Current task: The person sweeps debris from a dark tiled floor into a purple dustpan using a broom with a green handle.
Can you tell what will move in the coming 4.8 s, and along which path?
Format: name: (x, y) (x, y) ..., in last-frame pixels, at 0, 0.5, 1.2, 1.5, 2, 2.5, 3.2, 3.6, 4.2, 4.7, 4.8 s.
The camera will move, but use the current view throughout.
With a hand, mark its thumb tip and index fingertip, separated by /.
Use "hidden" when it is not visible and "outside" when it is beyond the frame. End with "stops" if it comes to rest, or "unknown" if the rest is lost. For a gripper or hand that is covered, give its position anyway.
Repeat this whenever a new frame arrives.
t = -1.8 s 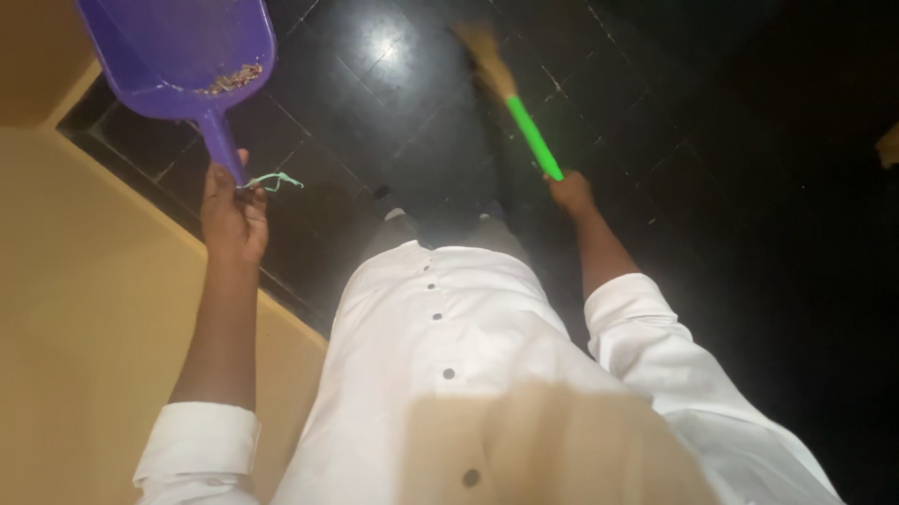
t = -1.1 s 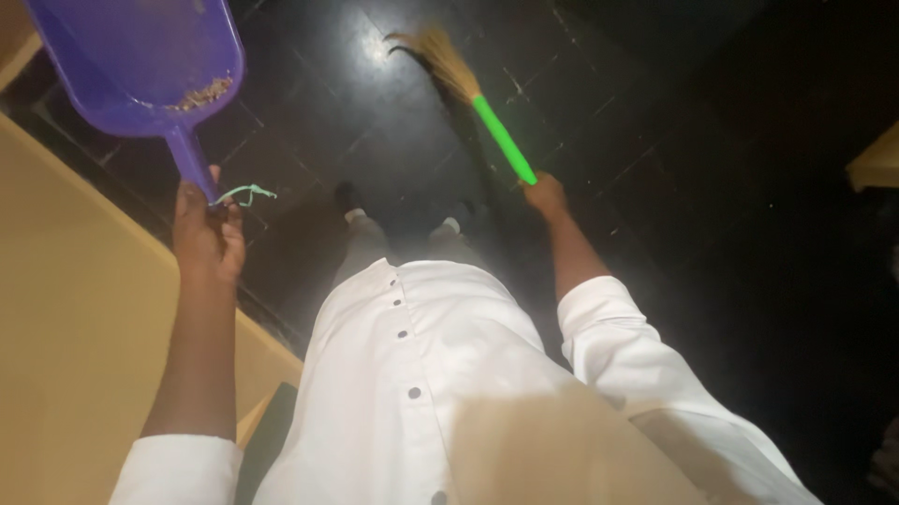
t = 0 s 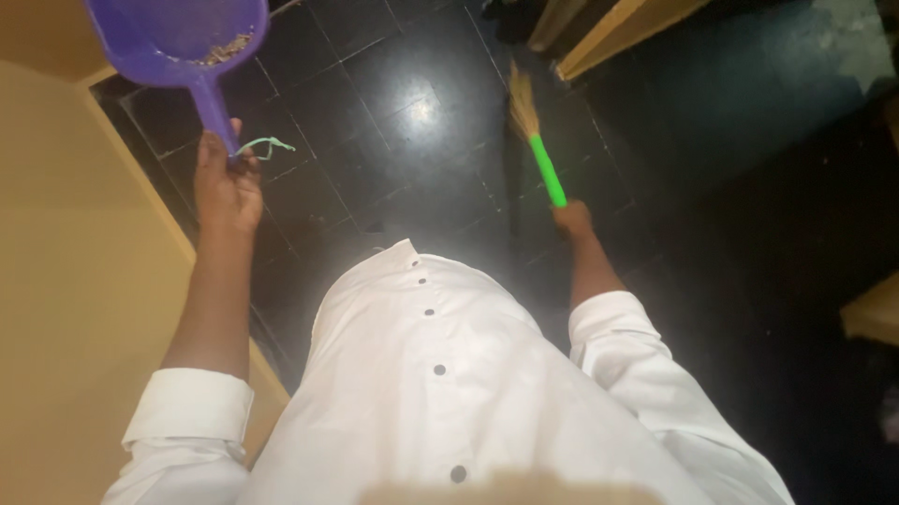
purple dustpan: (190, 35) (193, 63) (102, 40) (57, 34) (27, 57) outside outside outside outside (49, 51) (77, 60)
grass broom with green handle: (537, 143) (482, 169) (442, 111) (454, 53) (376, 67) (383, 86) (296, 84) (284, 62) (327, 105) (436, 122) (462, 147)
left hand: (208, 137)/(213, 121) (212, 157)/(219, 145) (135, 131)/(147, 123) (111, 132)/(126, 124) (87, 150)/(99, 145) (5, 132)/(27, 125) outside outside/(4, 135) (6, 143)/(33, 136) (79, 148)/(97, 139) (103, 156)/(121, 147)
right hand: (546, 205)/(558, 207) (514, 219)/(516, 223) (483, 157)/(493, 157) (489, 114)/(497, 120) (428, 113)/(439, 114) (400, 134)/(406, 130) (326, 127)/(340, 123) (340, 128)/(355, 123) (361, 154)/(373, 159) (450, 195)/(462, 195) (468, 204)/(476, 206)

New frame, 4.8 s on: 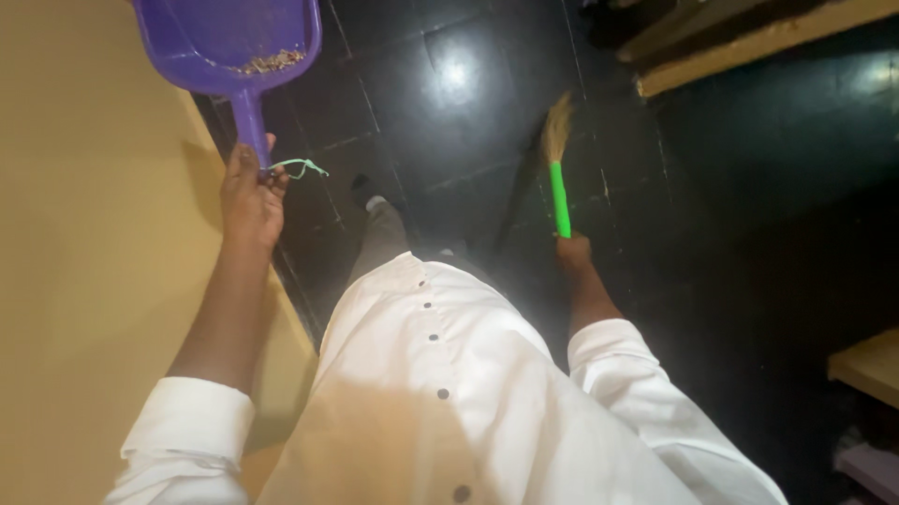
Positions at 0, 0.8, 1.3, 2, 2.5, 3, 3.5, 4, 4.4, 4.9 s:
purple dustpan: (232, 42) (304, 68) (310, 61) (380, 132) (362, 173) (326, 176) (295, 148) (297, 123) (307, 123) (319, 150)
grass broom with green handle: (556, 170) (582, 210) (513, 175) (573, 231) (571, 216) (505, 174) (587, 217) (591, 179) (541, 159) (619, 155)
left hand: (243, 149)/(252, 135) (293, 165)/(299, 149) (301, 157)/(307, 142) (372, 225)/(370, 206) (371, 261)/(368, 241) (346, 262)/(344, 244) (325, 239)/(322, 222) (319, 214)/(317, 198) (330, 219)/(326, 202) (364, 239)/(355, 223)
right hand: (551, 228)/(556, 229) (569, 267)/(576, 267) (538, 264)/(548, 252) (576, 289)/(586, 287) (585, 278)/(593, 273) (549, 252)/(554, 240) (571, 267)/(578, 280) (585, 248)/(584, 249) (565, 227)/(566, 222) (629, 221)/(632, 220)

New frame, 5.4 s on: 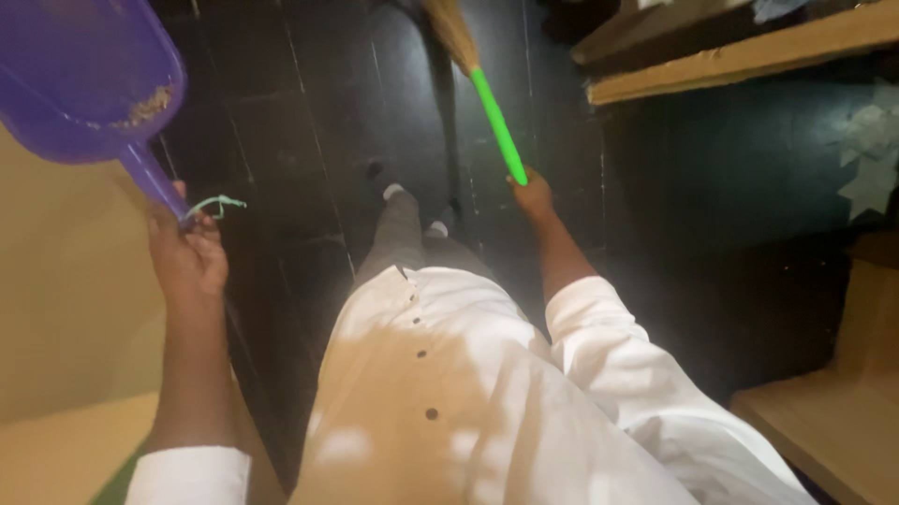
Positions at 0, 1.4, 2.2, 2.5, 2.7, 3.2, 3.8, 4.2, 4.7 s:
purple dustpan: (84, 91) outside (52, 91) (64, 135) (65, 167) (67, 191) (128, 226) (125, 240) (182, 253)
grass broom with green handle: (479, 79) outside outside outside outside outside outside outside outside
left hand: (152, 204)/(156, 187) (112, 159)/(120, 146) (170, 171)/(171, 164) (185, 205)/(177, 187) (187, 238)/(185, 226) (189, 243)/(188, 231) (239, 256)/(235, 250) (241, 254)/(238, 248) (294, 252)/(288, 246)
right hand: (509, 177)/(519, 166) (531, 39)/(543, 31) (496, 1)/(503, 7) (447, 21)/(459, 24) (415, 9)/(426, 12) (402, 23)/(410, 25) (384, 13)/(402, 20) outside outside

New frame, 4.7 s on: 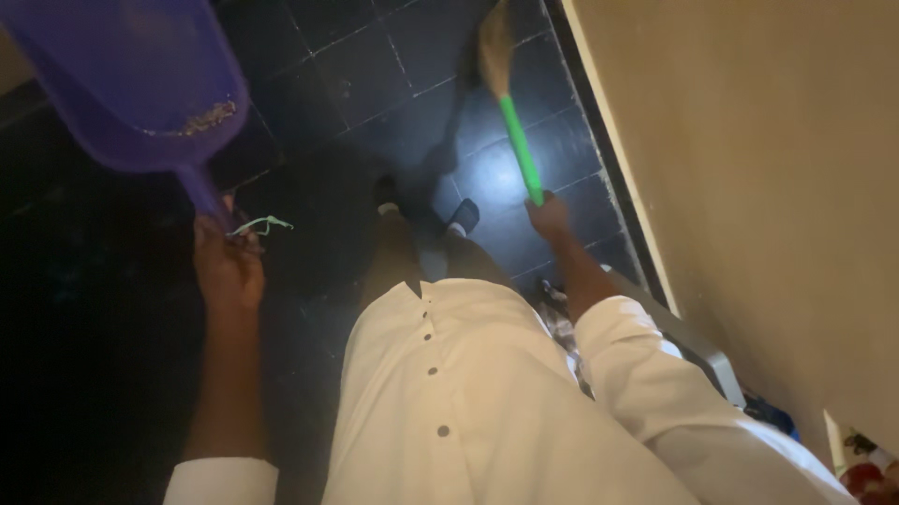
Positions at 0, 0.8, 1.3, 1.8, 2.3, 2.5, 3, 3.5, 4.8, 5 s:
purple dustpan: (148, 98) (168, 83) (150, 72) (186, 102) (128, 134) (167, 129) (132, 63) (100, 37) (209, 23) (213, 16)
grass broom with green handle: (507, 105) (476, 152) (489, 164) (439, 234) (397, 243) (365, 240) (341, 192) (380, 152) (396, 222) (415, 210)
left hand: (203, 216)/(213, 195) (196, 218)/(211, 198) (144, 197)/(160, 176) (148, 205)/(174, 185) (102, 244)/(131, 221) (116, 237)/(143, 216) (87, 174)/(122, 158) (62, 159)/(100, 140) (141, 134)/(171, 123) (144, 136)/(177, 123)
right hand: (527, 200)/(538, 197) (506, 247)/(517, 239) (467, 247)/(480, 248) (436, 299)/(446, 299) (394, 335)/(408, 328) (380, 318)/(393, 311) (346, 291)/(360, 283) (347, 236)/(362, 239) (368, 291)/(378, 297) (376, 277)/(387, 286)

